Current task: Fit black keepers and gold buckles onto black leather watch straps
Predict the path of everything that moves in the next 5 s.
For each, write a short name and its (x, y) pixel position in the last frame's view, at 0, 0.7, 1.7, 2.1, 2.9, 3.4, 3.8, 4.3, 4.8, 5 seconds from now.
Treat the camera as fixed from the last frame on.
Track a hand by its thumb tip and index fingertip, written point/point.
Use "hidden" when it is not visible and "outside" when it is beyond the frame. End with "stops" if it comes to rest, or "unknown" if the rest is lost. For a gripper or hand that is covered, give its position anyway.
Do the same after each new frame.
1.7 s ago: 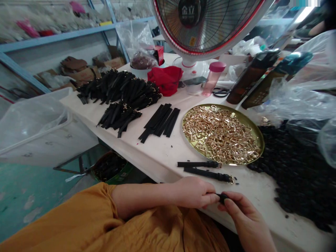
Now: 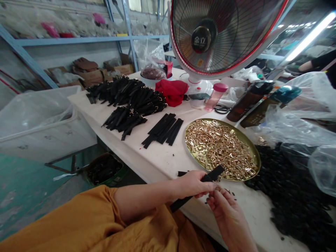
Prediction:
black leather watch strap: (198, 188) (207, 193) (208, 198) (210, 201) (213, 201) (212, 202) (209, 207) (211, 204) (215, 200) (216, 198)
gold buckle: (216, 188) (217, 194) (208, 197) (207, 199) (217, 201) (217, 201) (211, 206) (213, 203) hidden hidden
black keeper loop: hidden hidden hidden hidden hidden hidden (268, 222) (250, 214) (231, 204) (231, 204)
left hand: (217, 188)/(211, 189) (209, 198)/(209, 196) (211, 205)/(205, 209) (210, 207)/(207, 210) (220, 210)/(213, 213) (222, 213)/(225, 202) (216, 215)/(216, 219) (220, 212)/(220, 214) (223, 203)/(223, 204) (221, 202)/(221, 200)
right hand: (215, 191)/(214, 189) (218, 196)/(218, 191) (213, 204)/(210, 207) (216, 205)/(213, 212) (223, 206)/(222, 208) (236, 222)/(226, 215) (273, 226)/(276, 227) (246, 215)/(250, 211) (234, 204)/(231, 203) (234, 206)/(231, 202)

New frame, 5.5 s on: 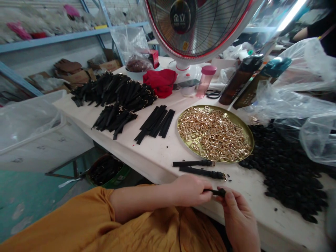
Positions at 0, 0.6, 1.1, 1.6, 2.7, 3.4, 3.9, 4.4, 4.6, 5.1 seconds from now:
black leather watch strap: (207, 190) (204, 188) (204, 190) (205, 197) (200, 193) (203, 192) (199, 198) (203, 204) (202, 204) (199, 202)
black keeper loop: hidden hidden hidden hidden (207, 196) (208, 194) (206, 201) (206, 206) (205, 206) (203, 203)
gold buckle: hidden (206, 187) (210, 194) (219, 200) (219, 194) (222, 196) (221, 208) (221, 217) stops
black keeper loop: (222, 193) (210, 190) (213, 195) (219, 204) hidden hidden hidden hidden hidden hidden
left hand: (211, 194)/(210, 196) (207, 194)/(213, 181) (207, 193)/(210, 178) (204, 204)/(202, 199) (203, 203)/(201, 205) (204, 197)/(204, 199) (196, 205)/(197, 205) (203, 207)/(199, 208) (202, 209)/(203, 207) (203, 210)/(203, 201)
right hand: (225, 193)/(222, 191) (214, 190)/(211, 187) (212, 190)/(207, 186) (220, 200)/(211, 196) (210, 198)/(208, 194) (209, 192)/(211, 195) (207, 203)/(205, 203) (206, 209)/(206, 209) (208, 207)/(208, 210) (208, 204)/(205, 204)

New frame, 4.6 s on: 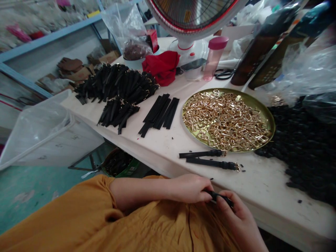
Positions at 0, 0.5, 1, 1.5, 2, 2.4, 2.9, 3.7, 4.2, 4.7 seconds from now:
black leather watch strap: (211, 194) (208, 192) (213, 193) (199, 201) (202, 191) (207, 178) (204, 185) (207, 181) (210, 179) (209, 192)
black keeper loop: (215, 197) (212, 194) (212, 198) (211, 203) (210, 194) (217, 186) (214, 190) (216, 187) (218, 184) (212, 195)
gold buckle: (233, 206) (231, 206) (229, 206) (227, 206) (230, 203) (231, 201) (234, 199) (236, 199) (235, 195) hidden
left hand: (211, 200)/(212, 197) (213, 200)/(212, 191) (211, 198)/(209, 190) (204, 195)/(212, 202) (214, 190)/(212, 196) (215, 190)/(216, 190) (216, 192)/(215, 198) (213, 192)/(216, 197) (216, 191)/(216, 178) (208, 196)/(206, 195)
right hand: (218, 197)/(218, 200) (217, 195)/(215, 194) (216, 194)/(213, 193) (217, 200)/(215, 202) (215, 195)/(215, 197) (222, 188)/(221, 189) (219, 193)/(219, 190) (221, 189)/(221, 189) (223, 186)/(222, 186) (212, 195)/(208, 192)

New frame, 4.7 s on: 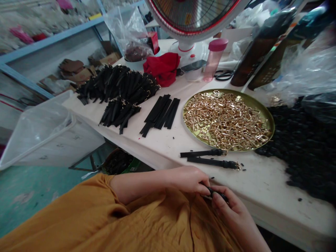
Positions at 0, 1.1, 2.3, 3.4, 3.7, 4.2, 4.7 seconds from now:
black leather watch strap: (210, 190) (206, 195) (201, 194) (205, 193) (205, 189) stops
black keeper loop: (213, 193) (210, 196) (205, 196) (207, 195) stops
left hand: (209, 195)/(207, 194) (206, 196)/(212, 199) (201, 198)/(204, 196) (206, 192)/(201, 191) (206, 195)/(205, 193) (209, 195)/(205, 194) (207, 195)/(204, 192)
right hand: (213, 193)/(209, 191) (214, 196)/(213, 203) (209, 196)/(204, 202) (211, 198)/(209, 198) stops

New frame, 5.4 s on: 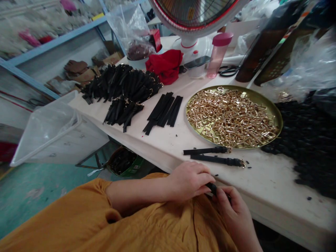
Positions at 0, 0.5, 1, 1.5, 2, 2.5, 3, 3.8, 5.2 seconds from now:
black leather watch strap: (209, 185) (205, 189) (207, 188) (209, 195) (209, 199) (208, 201) (211, 202) (210, 198) (210, 202)
black keeper loop: (214, 189) (211, 192) (213, 192) (212, 197) (212, 201) stops
left hand: (213, 193)/(214, 185) (210, 197)/(207, 195) (209, 197)/(213, 189) (207, 195)/(209, 198) (208, 203)/(204, 208) (207, 204)/(203, 208) (211, 203)/(207, 208) (211, 208)/(202, 210) (209, 201)/(200, 208)
right hand: (217, 191)/(215, 194) (214, 191)/(214, 194) (218, 193)/(216, 190) (216, 200)/(215, 199) (217, 203)/(215, 203) (215, 202)/(213, 206) (220, 203)/(218, 204) (217, 206)/(213, 198) (220, 205)/(215, 195)

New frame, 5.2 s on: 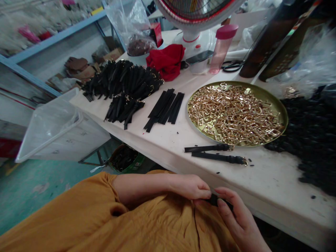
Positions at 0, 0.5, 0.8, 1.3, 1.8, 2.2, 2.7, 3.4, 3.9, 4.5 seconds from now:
black leather watch strap: (211, 199) (210, 190) (210, 189) (210, 197) (210, 197) (212, 194) (210, 195) (213, 195) (214, 188) (207, 193)
black keeper loop: (214, 200) (217, 194) (216, 193) (212, 199) (213, 198) (214, 195) (212, 197) (217, 198) (217, 189) (214, 194)
left hand: (210, 198)/(201, 204) (215, 200)/(208, 197) (214, 198)/(207, 196) (210, 202)/(205, 197) (208, 195)/(205, 200) (210, 193)/(208, 196) (209, 197)/(204, 197) (213, 199)/(209, 194) (218, 198)/(219, 186) (211, 193)/(214, 196)
right hand: (220, 201)/(216, 192) (222, 192)/(220, 186) (222, 193)/(219, 185) (217, 204)/(212, 203) (218, 201)/(214, 201) (219, 197)/(216, 198) (215, 201)/(211, 202) (223, 205)/(220, 202) (223, 198)/(219, 192) (224, 206)/(218, 199)

